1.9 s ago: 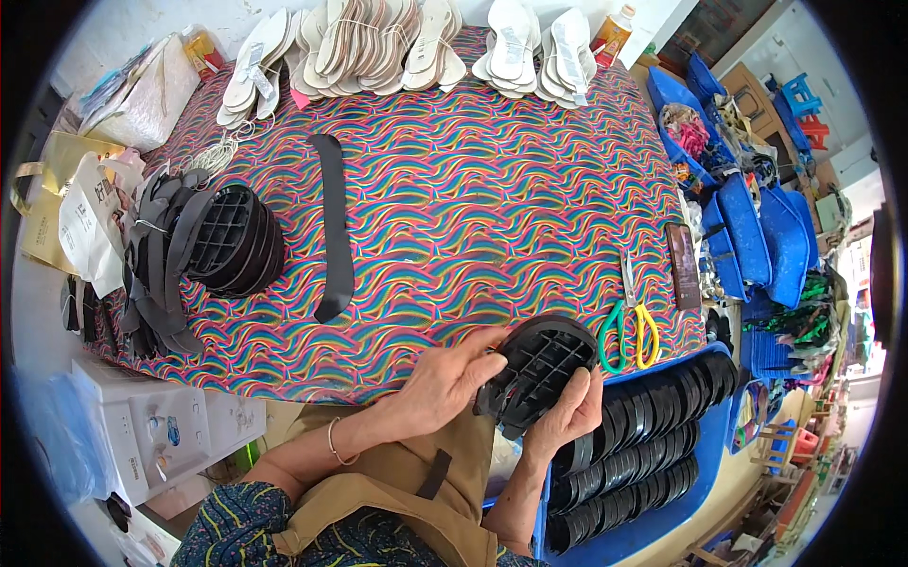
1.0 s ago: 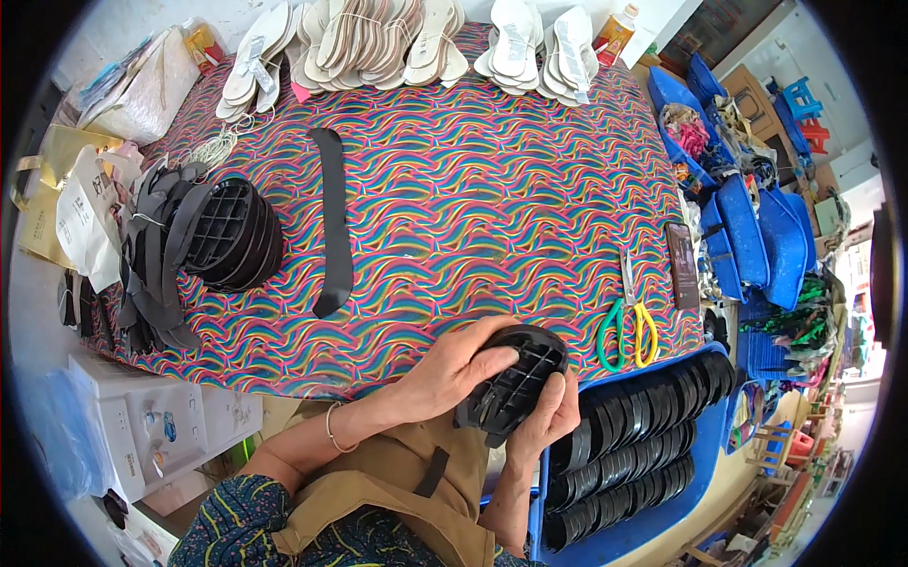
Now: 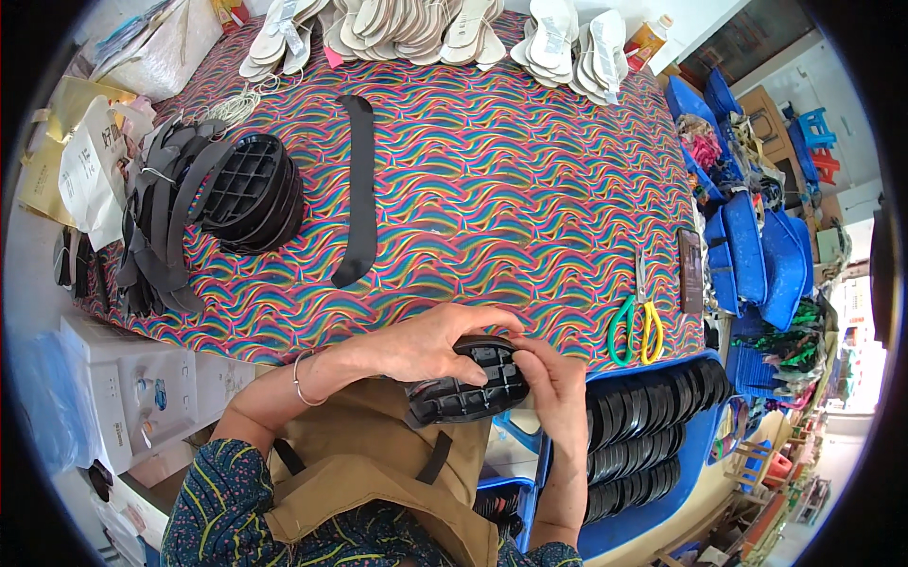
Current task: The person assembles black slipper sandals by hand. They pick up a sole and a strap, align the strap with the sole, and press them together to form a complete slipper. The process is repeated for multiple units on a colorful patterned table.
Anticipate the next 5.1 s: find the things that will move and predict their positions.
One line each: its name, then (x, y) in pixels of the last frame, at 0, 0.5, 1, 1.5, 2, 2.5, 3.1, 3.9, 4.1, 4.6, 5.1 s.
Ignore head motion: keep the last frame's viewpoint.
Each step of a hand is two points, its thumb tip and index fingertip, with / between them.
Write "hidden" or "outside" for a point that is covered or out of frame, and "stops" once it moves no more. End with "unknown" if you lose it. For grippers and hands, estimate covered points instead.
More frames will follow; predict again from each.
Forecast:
black plastic sole piece wrapped with a black strip: (472, 386) (484, 371) (491, 357) (513, 320) (512, 329) (493, 325) (493, 329) (506, 312) (506, 310) (509, 298) (509, 294)
left hand: (482, 382)/(521, 331) (494, 367)/(525, 306) (500, 349)/(507, 288) (492, 328)/(524, 317) (495, 346)/(531, 311) (482, 331)/(520, 263) (482, 334)/(518, 264) (485, 311)/(500, 276) (491, 309)/(501, 284) (495, 296)/(500, 277) (496, 284)/(486, 278)
right hand: (516, 358)/(515, 337) (537, 353)/(531, 330) (532, 353)/(548, 316) (529, 339)/(547, 312) (524, 344)/(545, 322) (500, 349)/(522, 311) (487, 346)/(494, 308) (497, 326)/(512, 297) (500, 324)/(515, 298) (504, 306)/(520, 284) (509, 300)/(526, 280)

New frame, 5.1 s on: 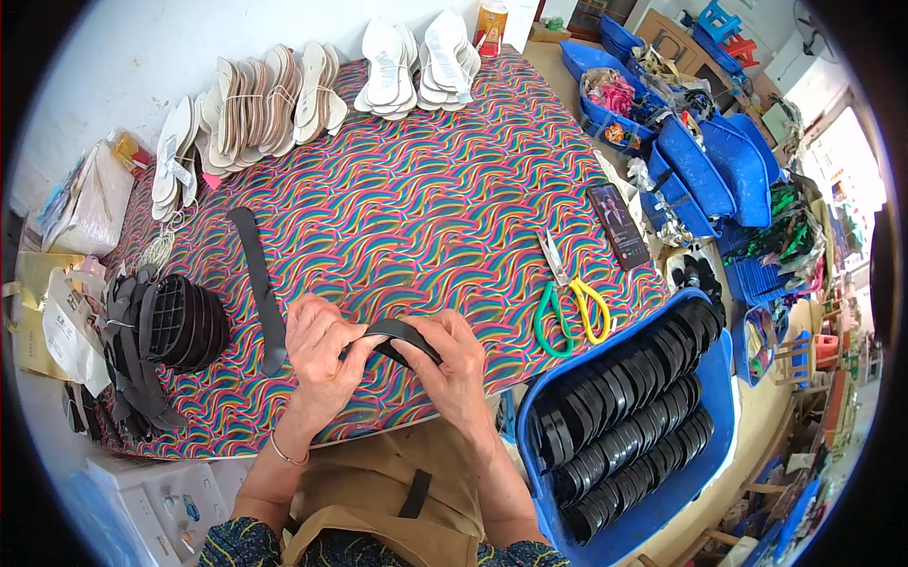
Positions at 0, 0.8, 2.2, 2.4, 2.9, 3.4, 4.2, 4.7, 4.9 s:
black plastic sole piece wrapped with a black strip: (394, 337) (399, 334) (421, 333) (427, 335) (436, 340) (433, 343) (430, 345) (423, 345) (422, 345)
left hand: (380, 333)/(361, 332) (386, 332)/(380, 317) (399, 349)/(407, 312) (399, 352)/(413, 312) (409, 358)/(433, 319) (412, 361)/(434, 321) (410, 355)/(442, 329) (412, 353)/(428, 328) (407, 353)/(427, 327)
right hand: (399, 342)/(406, 319) (404, 339)/(410, 318) (476, 355)/(483, 326) (453, 351)/(451, 328) (458, 349)/(461, 334) (454, 352)/(465, 340) (444, 352)/(460, 356) (438, 355)/(460, 361) (433, 356)/(461, 362)

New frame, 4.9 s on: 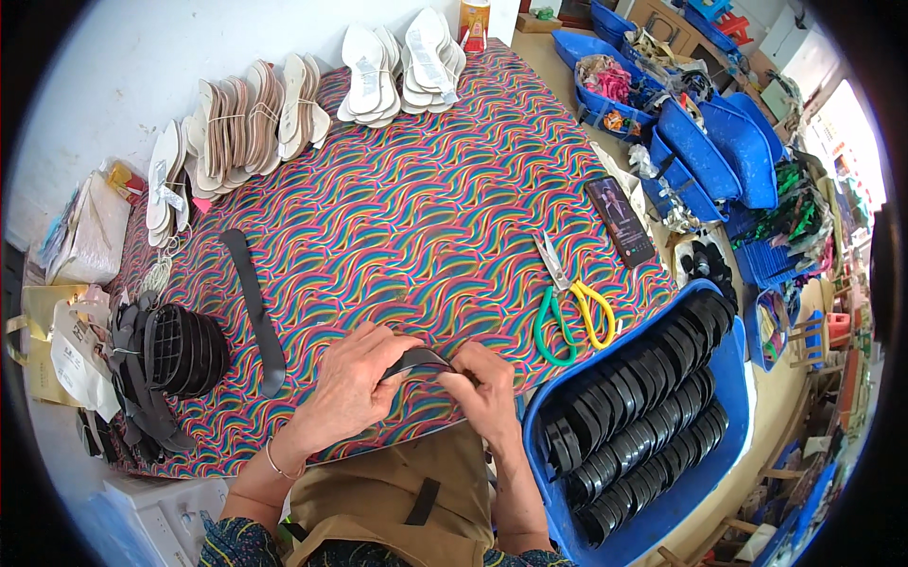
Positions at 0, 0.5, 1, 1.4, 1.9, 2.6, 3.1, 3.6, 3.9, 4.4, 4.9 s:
black plastic sole piece wrapped with a black strip: (416, 361) (418, 364) (414, 364) (421, 383) (437, 342) (418, 363) (418, 372) (407, 383) (401, 391) (397, 396) (404, 400)
left hand: (400, 371)/(419, 344) (399, 380)/(418, 351) (394, 379)/(412, 345) (393, 409)/(427, 411) (371, 356)/(372, 304) (367, 332)/(393, 330) (367, 345)/(391, 354) (383, 354)/(398, 349) (372, 362)/(390, 362) (385, 373)/(394, 373) (397, 367)/(409, 366)
right hand: (429, 372)/(458, 375) (439, 358)/(460, 379) (463, 349)/(458, 371) (472, 343)/(441, 359) (484, 352)/(457, 334) (473, 362)/(445, 352) (478, 355)/(453, 362) (455, 361)/(457, 390) (452, 363)/(446, 390) (451, 361)/(428, 382) (481, 359)/(429, 375)

